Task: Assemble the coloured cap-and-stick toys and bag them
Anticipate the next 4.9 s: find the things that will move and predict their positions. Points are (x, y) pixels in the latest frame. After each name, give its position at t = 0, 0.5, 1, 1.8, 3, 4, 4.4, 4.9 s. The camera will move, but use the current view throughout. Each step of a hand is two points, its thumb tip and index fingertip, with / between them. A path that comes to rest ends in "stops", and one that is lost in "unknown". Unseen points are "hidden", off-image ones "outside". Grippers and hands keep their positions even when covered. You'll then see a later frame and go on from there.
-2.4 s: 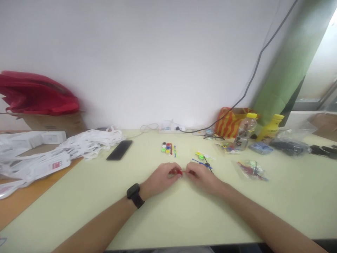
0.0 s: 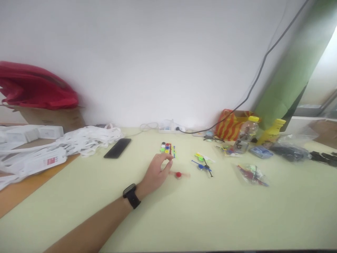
small clear plastic bag: hidden hidden hidden (188, 133) (178, 149) (176, 146) (177, 147) (180, 150)
left hand: (170, 161)/(174, 159) (170, 163)/(174, 160) (170, 163)/(173, 161) (176, 134)/(175, 128) (166, 155)/(163, 157) (180, 152)/(193, 150) (177, 147)/(185, 153) (187, 157)/(194, 159)

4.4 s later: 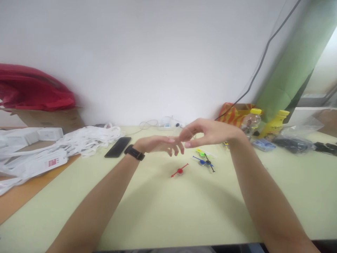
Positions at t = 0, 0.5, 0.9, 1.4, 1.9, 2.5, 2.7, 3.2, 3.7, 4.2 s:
red cap-and-stick toy: (180, 171) (180, 171) (180, 171) (180, 171) (180, 171) (192, 146) (193, 149) (179, 164) hidden hidden
small clear plastic bag: (176, 143) (180, 146) (179, 146) (172, 144) (164, 144) (166, 152) (170, 160) (179, 166) (174, 158) (178, 163)
left hand: (176, 143)/(185, 149) (187, 153)/(194, 155) (186, 159)/(196, 150) (174, 155)/(179, 149) (164, 139)/(170, 139) (169, 162)/(170, 145) (174, 170)/(174, 153) (180, 179)/(183, 160) (172, 163)/(177, 152) (176, 168)/(181, 156)
right hand: (186, 148)/(181, 147) (189, 172)/(175, 162) (190, 166)/(180, 163) (200, 152)/(188, 149) (188, 160)/(181, 159) (201, 150)/(201, 153) (202, 148)/(202, 152) (189, 159)/(187, 158) (206, 156)/(210, 159) (200, 149)/(201, 151)

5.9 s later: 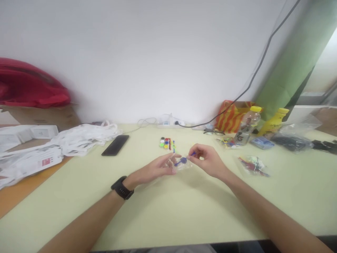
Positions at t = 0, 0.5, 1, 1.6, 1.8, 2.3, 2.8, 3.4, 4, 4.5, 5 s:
blue cap-and-stick toy: (183, 160) (181, 162) (177, 166) (172, 164) stops
white cap-and-stick toy: hidden hidden hidden (207, 151) (207, 151) (210, 145) (214, 138) (186, 165) (189, 168) (186, 168) (180, 169)
small clear plastic bag: (180, 164) (180, 165) (180, 166) (179, 164) (179, 164) (179, 165) (176, 164) (178, 170) stops
left hand: (178, 172)/(183, 158) (179, 172)/(185, 159) (178, 172)/(184, 160) (177, 170)/(181, 158) (177, 171)/(181, 158) (177, 172)/(181, 159) (177, 173)/(181, 158) (178, 183)/(181, 158) (175, 188)/(178, 156) stops
right hand: (188, 158)/(189, 158) (188, 160)/(191, 159) (189, 158)/(189, 159) (214, 153)/(214, 155) (212, 154)/(212, 156) (205, 149)/(205, 152) (214, 140)/(215, 140) (193, 161)/(193, 163) (194, 168)/(192, 168) (191, 167)/(192, 167) (189, 168)/(186, 169)

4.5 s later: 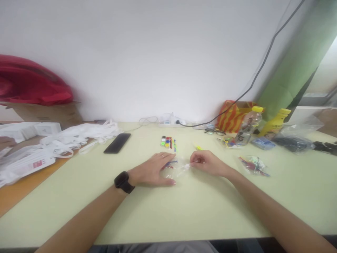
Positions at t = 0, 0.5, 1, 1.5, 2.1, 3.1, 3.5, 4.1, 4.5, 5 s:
white cap-and-stick toy: (187, 167) (181, 168) (177, 166) (175, 165) (173, 167) stops
black cap-and-stick toy: (209, 160) (209, 160) (209, 160) (209, 160) (209, 160) (194, 167) (189, 169) (178, 173) (176, 176) (175, 175)
right hand: (192, 165)/(192, 165) (190, 166)/(186, 167) (185, 166)/(185, 163) (189, 165)/(187, 165) (202, 153)/(203, 152) (201, 166)/(198, 168) (192, 164)/(189, 166) (190, 174)/(187, 173) (190, 175)/(189, 175) (190, 168)/(189, 174)

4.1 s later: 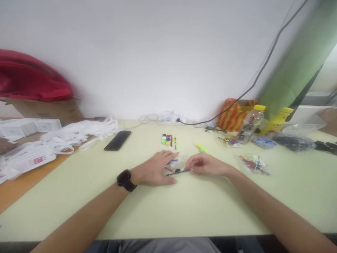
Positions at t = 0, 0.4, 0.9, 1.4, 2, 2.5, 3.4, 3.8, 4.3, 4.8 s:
black cap-and-stick toy: (178, 171) (177, 174) (176, 173) (173, 174) hidden hidden (168, 173) stops
green cap-and-stick toy: (202, 150) (202, 150) (202, 150) (202, 150) (202, 150) (202, 150) (204, 153) (198, 155) (188, 165) (186, 163)
right hand: (190, 172)/(187, 171) (190, 173)/(190, 173) (191, 166)/(190, 172) (189, 164)/(183, 165) (189, 149)/(175, 162) (203, 148)/(205, 148) (206, 154)/(207, 154) (204, 154)/(204, 155) (194, 162)/(191, 163) (192, 166)/(194, 164)

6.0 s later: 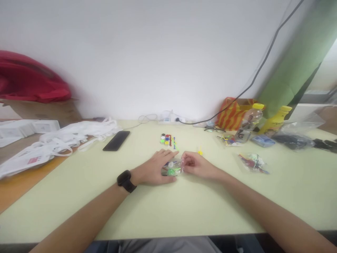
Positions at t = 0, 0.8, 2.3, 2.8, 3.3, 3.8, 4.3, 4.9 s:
blue cap-and-stick toy: hidden hidden hidden hidden hidden (172, 159) (170, 162) (166, 166)
black cap-and-stick toy: hidden hidden hidden hidden hidden (182, 178) (185, 163) (183, 162)
green cap-and-stick toy: (172, 171) (172, 172) (172, 171) (170, 171) (168, 168) (179, 166) (180, 158) (178, 159)
yellow cap-and-stick toy: (200, 153) (200, 153) (176, 165) (172, 168) (174, 168) (176, 168) (175, 166) (174, 164)
small clear plastic bag: (174, 168) (175, 168) (174, 169) (173, 169) (172, 166) (177, 168) (177, 162) (174, 160)
left hand: (177, 181)/(181, 153) (176, 182)/(181, 153) (176, 181)/(181, 154) (177, 180)/(182, 154) (178, 174)/(179, 150) (180, 168)/(182, 156) (181, 160)/(181, 152) (176, 151)/(177, 147)
right hand: (181, 170)/(184, 166) (205, 151)/(199, 153) (181, 164)/(181, 165) (177, 168)/(179, 168) (182, 168)/(181, 167) (191, 157)/(187, 156) (186, 157)/(184, 146) (182, 157)/(184, 156)

